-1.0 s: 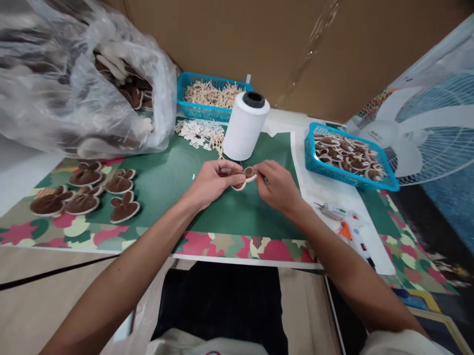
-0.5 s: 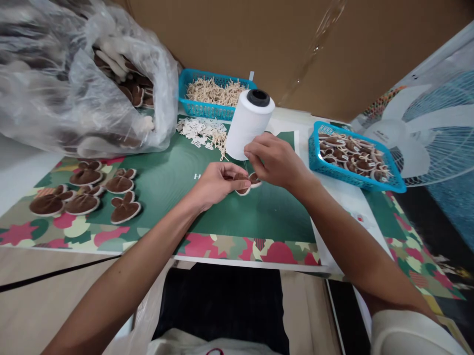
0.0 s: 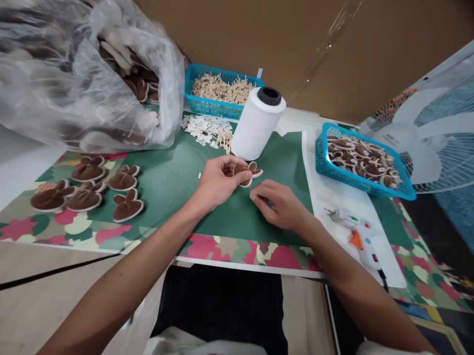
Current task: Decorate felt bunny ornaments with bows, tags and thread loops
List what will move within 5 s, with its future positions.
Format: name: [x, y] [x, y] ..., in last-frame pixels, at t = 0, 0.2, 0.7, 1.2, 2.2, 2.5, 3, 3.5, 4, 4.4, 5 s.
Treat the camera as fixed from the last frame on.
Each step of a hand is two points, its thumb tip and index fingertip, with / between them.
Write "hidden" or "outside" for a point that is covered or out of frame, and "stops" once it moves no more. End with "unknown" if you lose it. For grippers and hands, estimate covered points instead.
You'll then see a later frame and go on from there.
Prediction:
brown felt bunny ornament: [247, 175] [247, 183] [248, 176] [246, 184] [248, 179] [241, 176] [228, 163] [181, 130] [246, 222] [260, 255] [267, 290]
left hand: [254, 174]/[248, 167] [260, 185]/[252, 176] [259, 178]/[249, 169] [254, 182]/[248, 177] [256, 182]/[243, 167] [250, 176]/[230, 160] [240, 156]/[216, 156] [187, 129]/[165, 142] [245, 223]/[232, 213] [261, 251]/[260, 248] [249, 287]/[259, 278]
right hand: [256, 194]/[254, 202] [260, 186]/[257, 195] [255, 182]/[257, 188] [260, 183]/[257, 193] [254, 165]/[254, 176] [234, 132]/[235, 143] [233, 153]/[233, 152] [240, 162]/[235, 164] [252, 222]/[244, 213] [265, 245]/[258, 241] [278, 276]/[265, 271]

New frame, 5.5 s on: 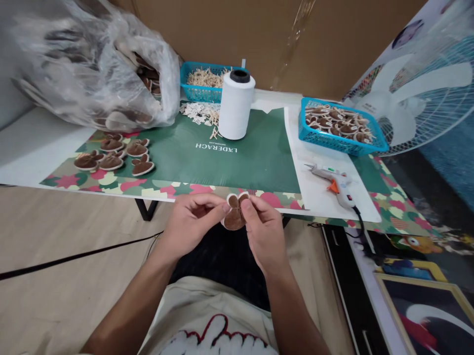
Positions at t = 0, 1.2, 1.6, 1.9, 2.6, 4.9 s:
brown felt bunny ornament: [234, 213] [235, 220] [237, 217] [232, 211] [218, 205] [148, 156]
left hand: [236, 206]/[233, 210] [243, 213]/[236, 212] [238, 210]/[238, 217] [230, 202]/[233, 215] [217, 206]/[222, 202] unknown
right hand: [242, 200]/[233, 204] [241, 211]/[237, 207] [244, 203]/[233, 209] [240, 200]/[231, 204] [222, 204]/[221, 198] unknown

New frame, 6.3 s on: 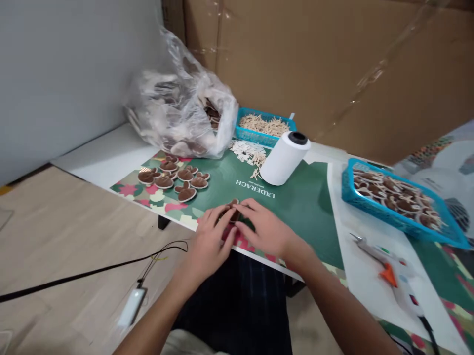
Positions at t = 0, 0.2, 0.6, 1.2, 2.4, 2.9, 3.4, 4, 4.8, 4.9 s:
brown felt bunny ornament: [232, 214] [234, 210] [248, 200] [250, 198] [265, 223] [268, 223] [271, 222] [297, 234] [272, 228] [270, 226]
large white thread spool: [284, 159] [284, 159] [295, 154] [306, 155] stops
left hand: [233, 230]/[237, 215] [234, 219]/[237, 213] [251, 203]/[252, 201] [252, 202]/[253, 201] [271, 232]/[274, 224] [272, 235]/[273, 226] [270, 229]/[270, 227] [301, 247]/[296, 240] [276, 241]/[274, 236] [277, 241]/[275, 234]
right hand: [243, 215]/[233, 204] [280, 160]/[305, 127] [298, 153]/[311, 130] [260, 129]/[272, 131] [276, 235]/[269, 227] [278, 236]/[269, 230] [291, 272]/[288, 259] [303, 287]/[298, 290] [277, 209]/[278, 218] [276, 218]/[286, 222]

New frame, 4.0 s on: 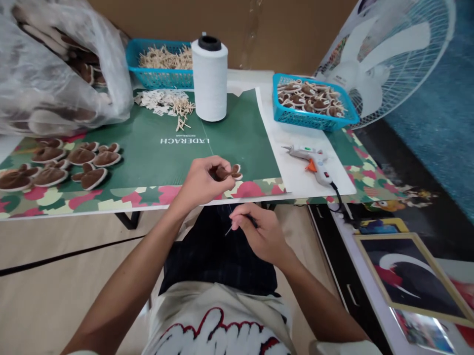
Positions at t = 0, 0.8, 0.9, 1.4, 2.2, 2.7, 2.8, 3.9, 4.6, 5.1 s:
brown felt bunny ornament: [226, 173] [198, 178] [194, 177] [205, 193] [194, 184] [204, 184] [204, 182] [209, 181] [209, 175] [201, 172]
left hand: [232, 182]/[227, 178] [207, 188]/[204, 184] [205, 187]/[203, 182] [217, 203]/[216, 202] [205, 190]/[199, 181] [218, 189]/[213, 184] [218, 189]/[212, 181] [221, 182]/[215, 175] [220, 176]/[211, 169] [210, 176]/[200, 166]
right hand: [237, 213]/[232, 219] [198, 157]/[205, 166] [200, 166]/[214, 166] [210, 190]/[220, 199] [214, 185]/[217, 197] [213, 170]/[212, 178] [209, 167]/[210, 176] [214, 157]/[213, 166] [225, 182]/[219, 186] [208, 164]/[207, 172]

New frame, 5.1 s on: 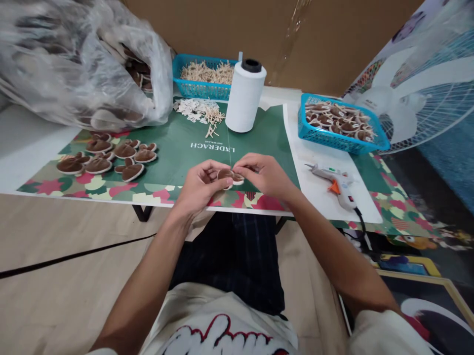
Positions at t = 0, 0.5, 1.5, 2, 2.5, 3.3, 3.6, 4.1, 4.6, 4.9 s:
brown felt bunny ornament: [229, 177] [225, 171] [235, 172] [234, 176] [206, 159] [218, 137] [184, 113] [236, 172] [237, 231] [245, 245]
left hand: [239, 181]/[229, 171] [235, 173]/[221, 167] [244, 173]/[231, 167] [249, 181]/[235, 172] [217, 157]/[205, 153] [222, 131]/[212, 132] [192, 108]/[178, 103] [240, 174]/[236, 170] [242, 222]/[235, 224] [254, 239]/[245, 237]
right hand: [236, 170]/[233, 177] [238, 173]/[234, 178] [245, 181]/[249, 170] [244, 163]/[237, 147] [208, 121]/[210, 134] [223, 128]/[225, 127] [237, 134]/[244, 120] [243, 173]/[234, 167] [245, 218]/[231, 213] [252, 231]/[238, 224]

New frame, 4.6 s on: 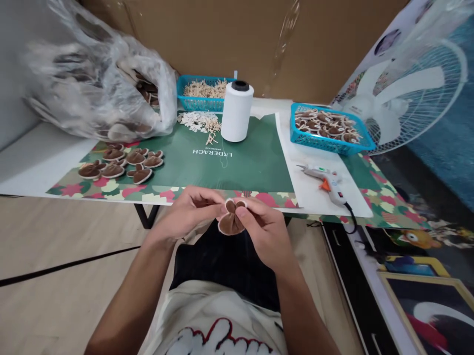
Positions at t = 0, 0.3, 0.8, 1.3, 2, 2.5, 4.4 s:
brown felt bunny ornament: [232, 218] [238, 229] [234, 223] [232, 219] [234, 227] [232, 226] [164, 181]
left hand: [235, 209]/[230, 213] [244, 222]/[239, 223] [239, 220]/[237, 214] [232, 213]/[233, 222] [235, 216]/[235, 225] [222, 215]/[233, 221] [158, 178]/[154, 176]
right hand: [238, 208]/[226, 204] [244, 218]/[232, 212] [242, 217]/[234, 210] [240, 212]/[234, 210] [243, 208]/[236, 220] [239, 221]/[236, 213] unknown

